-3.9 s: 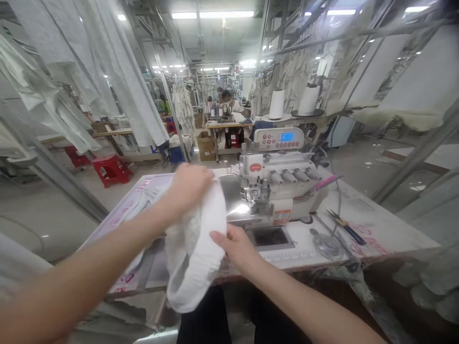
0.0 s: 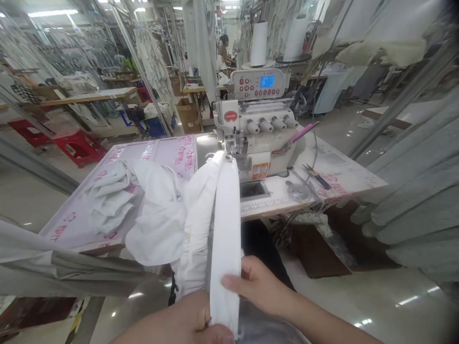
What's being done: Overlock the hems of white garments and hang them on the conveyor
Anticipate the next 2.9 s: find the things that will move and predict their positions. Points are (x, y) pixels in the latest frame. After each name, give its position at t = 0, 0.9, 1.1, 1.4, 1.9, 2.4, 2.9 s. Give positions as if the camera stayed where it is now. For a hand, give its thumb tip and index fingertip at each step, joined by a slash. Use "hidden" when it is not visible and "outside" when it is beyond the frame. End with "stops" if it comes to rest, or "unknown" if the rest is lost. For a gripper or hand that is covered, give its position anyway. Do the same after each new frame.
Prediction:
white trousers with elastic waistband: (179, 220) (181, 210) (181, 206) (177, 188) (171, 177) (169, 181) (171, 211)
left hand: (225, 337)/(227, 333) (179, 186)/(184, 190) (180, 171)/(183, 177) (179, 141)/(181, 152) (217, 186)/(216, 197) (214, 197)/(208, 206) (235, 280)/(237, 291)

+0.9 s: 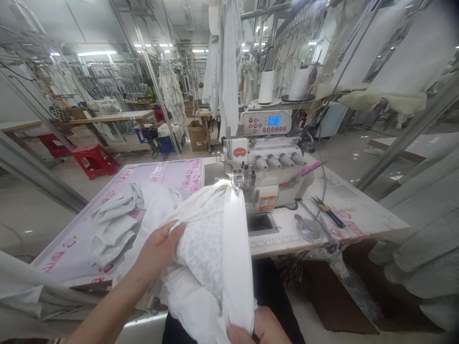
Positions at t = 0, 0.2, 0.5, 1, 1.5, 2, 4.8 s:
white trousers with elastic waistband: (186, 248) (187, 244) (184, 224) (180, 210) (177, 217) (176, 250) (180, 255)
left hand: (187, 222)/(192, 224) (189, 205)/(191, 210) (191, 174)/(192, 183) (225, 223)/(224, 234) (223, 239)/(215, 246) outside outside

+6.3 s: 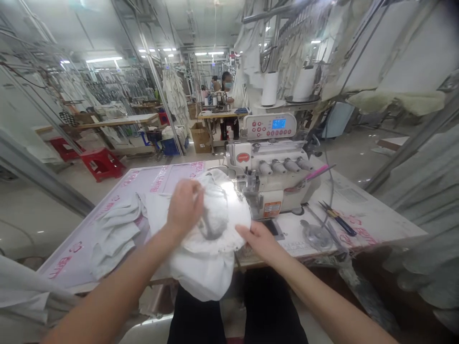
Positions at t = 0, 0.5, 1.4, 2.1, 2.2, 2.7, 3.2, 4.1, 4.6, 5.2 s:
white trousers with elastic waistband: (186, 234) (182, 256) (184, 246) (189, 232) (190, 229) (184, 221) (186, 231) (188, 226) (191, 227) (192, 230)
left hand: (206, 196)/(205, 195) outside (213, 245)/(207, 249) (201, 200)/(204, 197) (201, 195)/(202, 195) (231, 205)/(235, 195) (226, 190)/(225, 195) (215, 181)/(215, 188) (216, 188)/(215, 187) (216, 190)/(215, 191)
right hand: (235, 227)/(242, 240) (235, 253)/(242, 268) (238, 320)/outside (239, 261)/(248, 278) (238, 252)/(246, 269) (234, 241)/(237, 255) (233, 228)/(239, 241) (232, 223)/(231, 235) stops

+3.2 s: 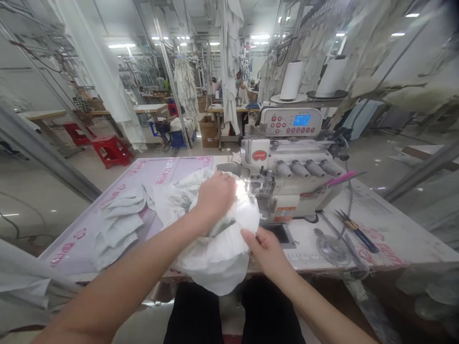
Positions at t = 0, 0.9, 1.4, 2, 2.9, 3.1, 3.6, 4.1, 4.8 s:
left hand: (235, 188)/(234, 194) (225, 177)/(223, 185) (225, 185)/(224, 184) (224, 187)/(224, 188) (224, 191)/(225, 192) (223, 191)/(222, 194) (222, 192)/(225, 192) (221, 192)/(223, 195) (216, 197)/(218, 191)
right hand: (242, 231)/(247, 246) (241, 225)/(238, 238) (241, 224)/(238, 237) (241, 224)/(238, 236) (255, 211)/(257, 225) (247, 196)/(229, 187) (239, 191)/(235, 191) (232, 192)/(230, 198) (236, 196)/(231, 200)

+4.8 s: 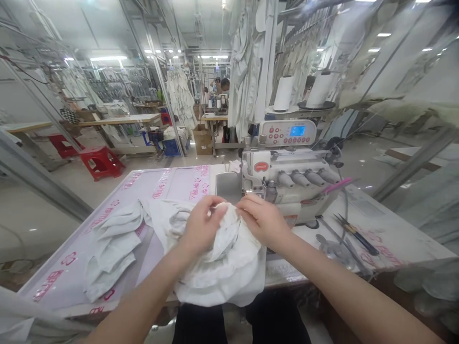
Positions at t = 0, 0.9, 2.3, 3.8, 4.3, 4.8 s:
white trousers with elastic waistband: (197, 253) (214, 264) (200, 238) (200, 238) (199, 240) (207, 248)
left hand: (225, 212)/(225, 206) outside (225, 286)/(219, 278) (204, 233)/(215, 227) (238, 252)/(233, 243) (245, 266)/(248, 280)
right hand: (244, 211)/(239, 215) (269, 257)/(268, 268) (249, 264)/(254, 293) (255, 259)/(261, 284) (254, 248)/(257, 267) (268, 226)/(271, 248)

